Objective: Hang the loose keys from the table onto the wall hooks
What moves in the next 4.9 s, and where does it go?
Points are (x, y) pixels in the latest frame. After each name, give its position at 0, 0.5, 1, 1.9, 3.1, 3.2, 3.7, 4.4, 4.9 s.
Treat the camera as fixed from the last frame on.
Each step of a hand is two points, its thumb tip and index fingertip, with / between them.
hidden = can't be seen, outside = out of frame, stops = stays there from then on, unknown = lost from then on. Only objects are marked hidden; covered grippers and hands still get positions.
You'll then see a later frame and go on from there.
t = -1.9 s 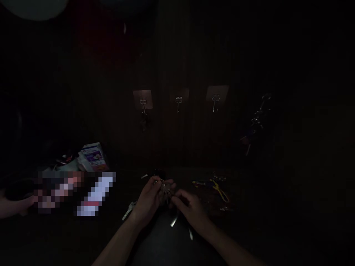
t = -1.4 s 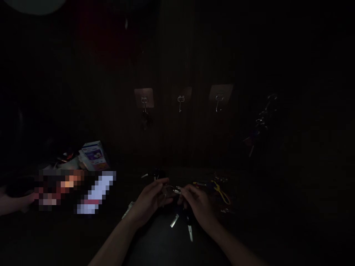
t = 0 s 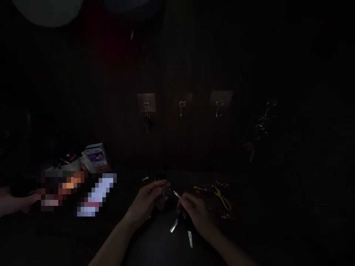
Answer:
small bunch of silver keys: (169, 192) (154, 177) (147, 139) (148, 124) (147, 127) stops
small bunch of silver keys: (131, 214) (131, 214) (131, 214) (131, 214) (131, 214) (131, 214) (129, 216) (149, 199) (164, 187)
left hand: (164, 187)/(166, 182) (150, 168)/(151, 166) (145, 131)/(145, 130) (146, 117)/(146, 116) (127, 172)/(131, 171) (129, 179)/(133, 178) (135, 203)/(140, 201) (135, 181)/(137, 183) (165, 176)/(165, 178)
right hand: (179, 196)/(179, 210) (179, 196)/(178, 210) (177, 197)/(178, 213) (177, 197)/(178, 213) (176, 199)/(178, 215) (176, 199)/(178, 215) (175, 200)/(178, 215) (176, 200)/(178, 216) (179, 197)/(177, 197)

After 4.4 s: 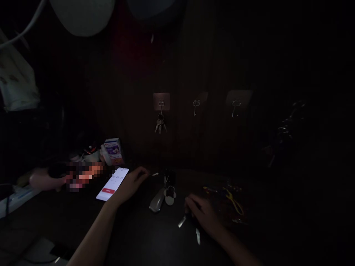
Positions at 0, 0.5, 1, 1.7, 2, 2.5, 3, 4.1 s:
small bunch of silver keys: (161, 191) (174, 181) (182, 190) (182, 190) (184, 188) (187, 187) (188, 188) (185, 188)
left hand: (148, 174)/(149, 176) (176, 172)/(176, 174) (183, 180)/(183, 181) (182, 179)/(180, 180) (181, 179)/(180, 179) (184, 181)/(184, 180) (185, 186)/(186, 181) (179, 178)/(184, 188)
right hand: (185, 197)/(187, 212) (188, 194)/(187, 194) (183, 197)/(189, 194) (183, 198)/(187, 196) (188, 192)/(186, 192) (195, 183)/(195, 193) (195, 186)/(194, 199) (194, 188)/(193, 198)

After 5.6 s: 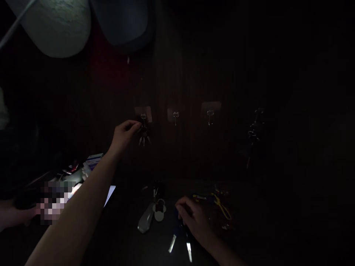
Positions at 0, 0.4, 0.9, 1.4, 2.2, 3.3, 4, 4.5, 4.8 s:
blue-headed keys: (180, 236) (180, 236) (180, 236) (180, 236) (180, 236) (178, 228) (167, 214) (170, 218) (171, 222)
left hand: (141, 124)/(141, 125) (143, 125)/(143, 126) (140, 134)/(141, 139) (145, 164)/(146, 165) (154, 192)/(158, 192) (172, 220)/(176, 220) (163, 196)/(164, 203) (166, 198)/(169, 204) (176, 224)/(181, 229)
right hand: (177, 205)/(176, 210) (177, 204)/(176, 211) (177, 205)/(176, 211) (178, 203)/(179, 209) (186, 193)/(186, 195) (211, 177)/(211, 180) (197, 184)/(198, 188) (179, 202)/(174, 199) (182, 197)/(177, 198)

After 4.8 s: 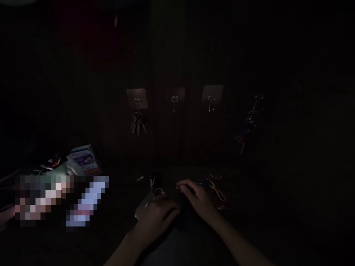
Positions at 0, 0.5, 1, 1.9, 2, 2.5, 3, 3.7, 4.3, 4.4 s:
blue-headed keys: (171, 209) (173, 215) (175, 220) stops
keychain with mouse-shaped charm and gray fob: (146, 204) (146, 204) (158, 200) (152, 218) stops
black-headed keys on a ring: (154, 180) (154, 180) (154, 180) (156, 182) (156, 181) (164, 185) (164, 185) (164, 187) stops
left hand: (176, 210)/(181, 214) (174, 210)/(181, 207) (155, 191)/(154, 180) (150, 184)/(150, 173) (153, 185)/(152, 170) (147, 184)/(147, 187) (139, 185)/(147, 175) (156, 183)/(158, 184) (156, 180)/(166, 174) (157, 180)/(167, 173)
right hand: (182, 185)/(176, 186) (176, 194)/(171, 195) (177, 195)/(173, 196) (177, 196)/(173, 198) (176, 196)/(172, 198) (177, 195)/(173, 197) (177, 195)/(173, 197) (178, 194)/(173, 196) (179, 190)/(175, 191) (180, 190)/(174, 191)

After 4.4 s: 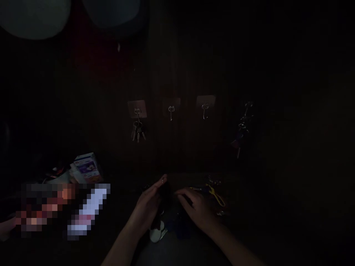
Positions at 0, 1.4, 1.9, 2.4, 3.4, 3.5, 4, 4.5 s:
black-headed keys on a ring: (165, 194) (178, 189) (175, 129) (171, 130) stops
black-headed keys on a ring: (141, 195) (141, 195) (141, 195) (141, 195) (141, 195) (141, 195) (145, 195) (147, 188)
left hand: (156, 186)/(166, 179) (164, 191)/(168, 191) (150, 185)/(151, 184) (149, 184)/(152, 184) (133, 180)/(135, 178) (134, 182)/(136, 179) (145, 195)/(147, 191) (145, 182)/(147, 182)
right hand: (179, 195)/(174, 197) (183, 179)/(181, 182) (177, 118)/(175, 122) (173, 123)/(171, 127) (176, 195)/(172, 194) (176, 198)/(173, 200) (178, 199)/(173, 201) (174, 197)/(169, 197)

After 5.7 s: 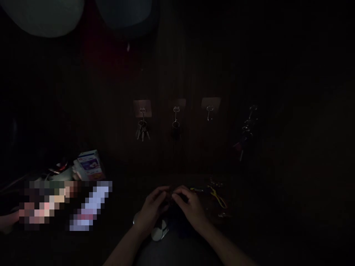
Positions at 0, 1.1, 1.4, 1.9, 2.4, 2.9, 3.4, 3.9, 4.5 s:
keychain with mouse-shaped charm and gray fob: (156, 229) (156, 229) (156, 229) (156, 229) (156, 229) (156, 229) (159, 222) (158, 213) (151, 208)
black-headed keys on a ring: (169, 196) (185, 159) (179, 137) (171, 139) (174, 141) stops
left hand: (167, 191)/(170, 189) (167, 191)/(168, 191) (167, 191)/(168, 192) (166, 190)/(167, 191) (152, 183)/(151, 181) (147, 182)/(148, 181) (161, 210)/(165, 202) (153, 202)/(156, 200) (149, 184)/(150, 188)
right hand: (173, 194)/(172, 198) (189, 152)/(186, 156) (182, 130)/(180, 134) (175, 126)/(173, 132) (178, 135)/(178, 138) (180, 167)/(178, 168) (182, 194)/(179, 195) (183, 198)/(179, 200) (183, 201)/(179, 202)

